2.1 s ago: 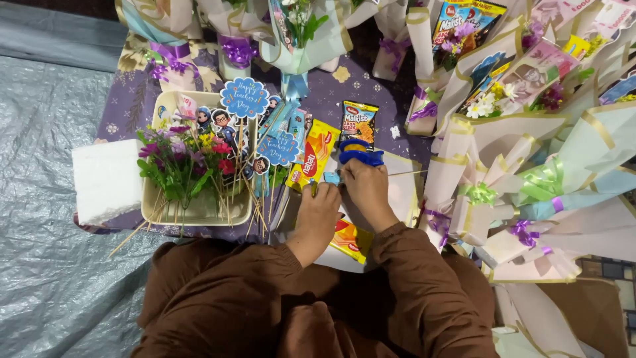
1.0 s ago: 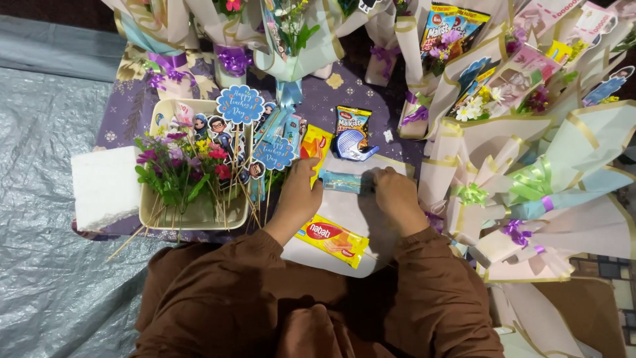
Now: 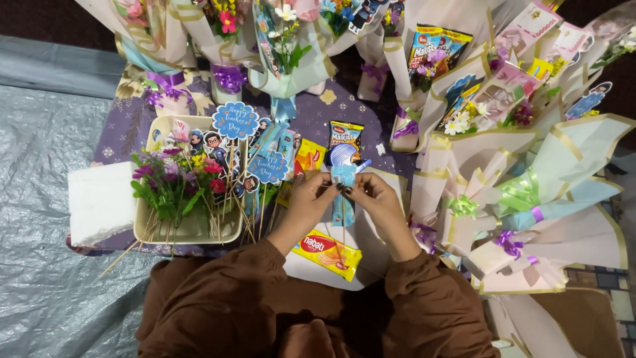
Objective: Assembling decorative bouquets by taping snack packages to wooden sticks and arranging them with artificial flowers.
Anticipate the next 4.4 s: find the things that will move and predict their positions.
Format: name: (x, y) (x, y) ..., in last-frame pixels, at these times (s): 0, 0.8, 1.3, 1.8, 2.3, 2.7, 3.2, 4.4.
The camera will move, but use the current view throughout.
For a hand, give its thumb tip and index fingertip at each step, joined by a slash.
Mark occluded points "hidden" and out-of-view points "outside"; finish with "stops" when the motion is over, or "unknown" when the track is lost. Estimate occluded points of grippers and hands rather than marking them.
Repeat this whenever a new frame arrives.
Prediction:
light blue snack packet on a stick: (343, 193) (347, 194) (342, 179) (345, 177) (349, 174) (343, 171) (347, 172) (340, 167)
left hand: (338, 186)/(339, 183) (345, 185)/(345, 183) (339, 186)/(339, 183) (343, 185)/(340, 177) (342, 187)/(340, 166) (343, 190)/(342, 179) (340, 192)/(344, 177) (333, 176)/(329, 158)
right hand: (346, 189)/(349, 183) (354, 178)/(353, 186) (341, 188)/(347, 191) (351, 183)/(351, 189) (358, 180)/(351, 181) (347, 182)/(349, 177) (356, 183)/(351, 184) (349, 188)/(349, 182)

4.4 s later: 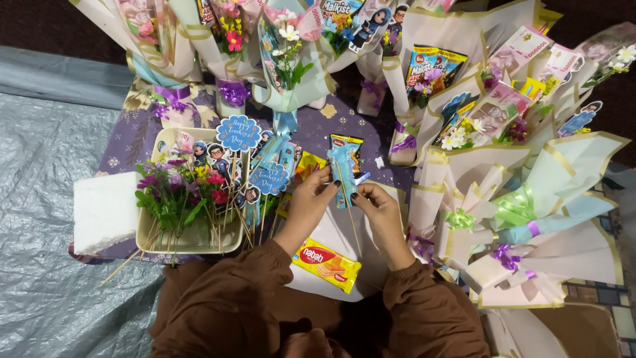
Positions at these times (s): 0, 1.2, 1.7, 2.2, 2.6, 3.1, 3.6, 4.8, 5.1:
light blue snack packet on a stick: (343, 177) (332, 184) (335, 189) (338, 193) (339, 194) (327, 208) (333, 203) hidden hidden
yellow Nabati wafer packet on a stick: (326, 265) (326, 265) (326, 265) (326, 265) (326, 265) (326, 265) (319, 232) (355, 218) (357, 214)
left hand: (336, 185)/(332, 168) (334, 178)/(329, 175) (331, 182)/(327, 171) (341, 188)/(336, 182) (342, 189)/(338, 188) (301, 183)/(300, 164) (286, 201)/(291, 183) (346, 210)/(348, 199) (345, 205)/(346, 195)
right hand: (351, 197)/(352, 191) (344, 197)/(343, 186) (349, 199)/(348, 192) (343, 201)/(344, 194) (343, 201)/(344, 198) (326, 240)/(336, 221) (341, 243)/(343, 225) (364, 211)/(362, 202) (369, 207)/(362, 198)

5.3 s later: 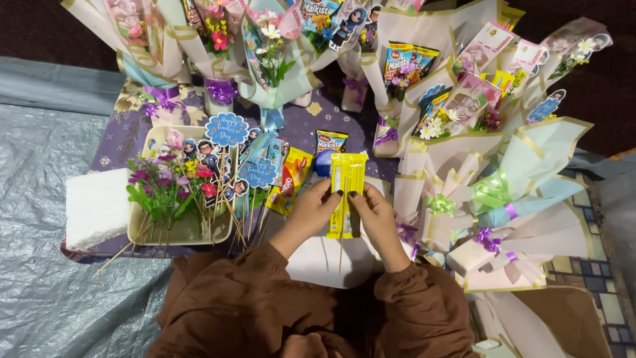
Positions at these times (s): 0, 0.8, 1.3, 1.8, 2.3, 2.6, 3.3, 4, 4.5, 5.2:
yellow Nabati wafer packet on a stick: (346, 195) (353, 184) (346, 189) (349, 191) (352, 196) (352, 196) (353, 199) (342, 190) (342, 193) (331, 198)
left hand: (337, 194)/(336, 184) (345, 204)/(341, 195) (339, 191)/(338, 189) (341, 189)/(339, 194) (343, 191)/(337, 201) (343, 192)/(336, 202) (343, 195)/(339, 207) (333, 185)/(332, 191) (336, 188)/(334, 193) (299, 160)/(297, 143)
right hand: (357, 195)/(352, 185) (354, 197)/(360, 177) (349, 202)/(353, 179) (357, 191)/(351, 190) (357, 197)/(354, 196) (353, 202)/(350, 195) (356, 196)/(353, 190) (344, 200)/(347, 179) stops

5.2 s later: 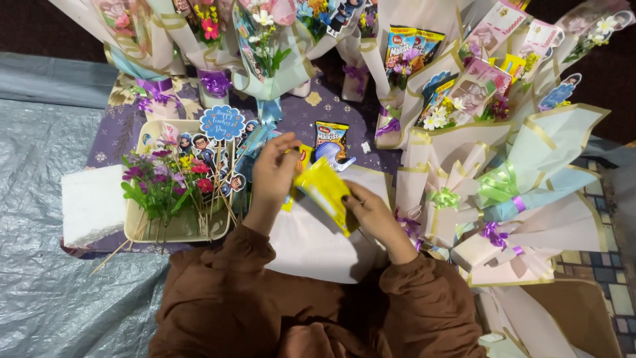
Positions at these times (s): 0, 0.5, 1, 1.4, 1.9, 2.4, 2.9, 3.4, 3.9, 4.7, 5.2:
yellow Nabati wafer packet on a stick: (328, 196) (307, 234) (319, 240) stops
blue tape dispenser: (331, 156) (331, 156) (331, 156) (331, 156) (328, 155) (315, 160) (320, 164) (320, 165) stops
left hand: (296, 156)/(294, 138) (266, 130)/(268, 122) (284, 140)/(288, 131) (309, 158)/(313, 150) (314, 167)/(314, 156) (327, 151)/(309, 148) (335, 161)/(316, 144) (337, 164)/(315, 145) (336, 162)/(317, 147) (338, 166)/(315, 151) (341, 171)/(318, 153)
right hand: (346, 199)/(341, 184) (325, 234)/(324, 220) (342, 201)/(337, 191) (353, 174)/(361, 150) (344, 173)/(344, 162) (332, 181)/(334, 172) (333, 182)/(339, 168) (341, 181)/(340, 182) (340, 182)/(336, 177) (340, 184)/(336, 183) (345, 184)/(343, 189)

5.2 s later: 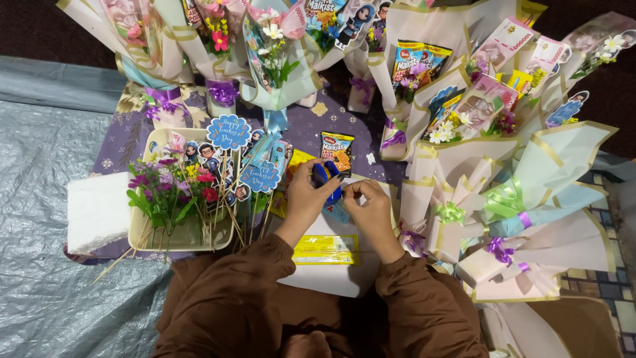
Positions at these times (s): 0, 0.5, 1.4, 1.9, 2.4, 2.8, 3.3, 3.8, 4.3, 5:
blue tape dispenser: (327, 182) (329, 182) (340, 183) (342, 184) (342, 186) stops
left hand: (345, 180)/(322, 161) (324, 156)/(318, 152) (333, 191)/(339, 164) (331, 185)/(343, 170) (338, 184)/(346, 170) (339, 186)/(347, 173) (342, 185)/(349, 172) (341, 185)/(349, 174) (341, 184)/(349, 174) (336, 184)/(347, 168)
right hand: (349, 193)/(347, 197) (347, 194)/(341, 186) (347, 192)/(353, 178) (373, 190)/(358, 175) (358, 188)/(351, 185) (355, 187)/(354, 188) (368, 193)/(370, 193) (367, 197)/(367, 197) stops

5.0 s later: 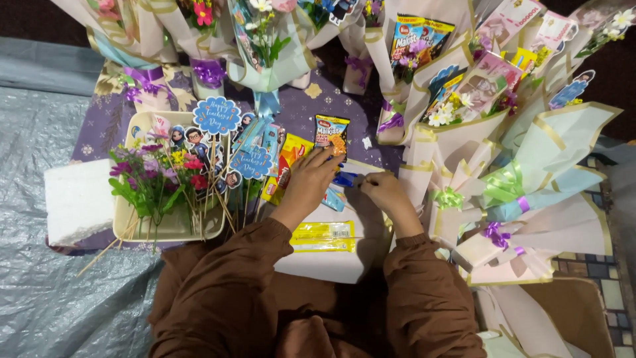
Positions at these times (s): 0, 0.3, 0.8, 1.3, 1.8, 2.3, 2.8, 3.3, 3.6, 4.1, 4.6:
strip of clear tape: hidden (347, 194) (333, 223) (333, 221) (331, 224) (335, 225) (329, 223) (317, 227) hidden hidden hidden
left hand: (333, 172)/(344, 155) (331, 190)/(337, 182) (330, 235)/(327, 227) (328, 238)/(328, 234) (328, 242)/(328, 239) (322, 230)/(329, 228) (310, 232)/(307, 227) stops
right hand: (363, 186)/(362, 187) (355, 199)/(354, 205) (338, 217)/(336, 215) (340, 215)/(338, 210) (339, 223)/(338, 224) (340, 226)/(342, 228) (350, 224)/(349, 223) (328, 231)/(328, 233) (326, 230)/(325, 233) (326, 228)/(325, 231) (328, 234)/(325, 231)

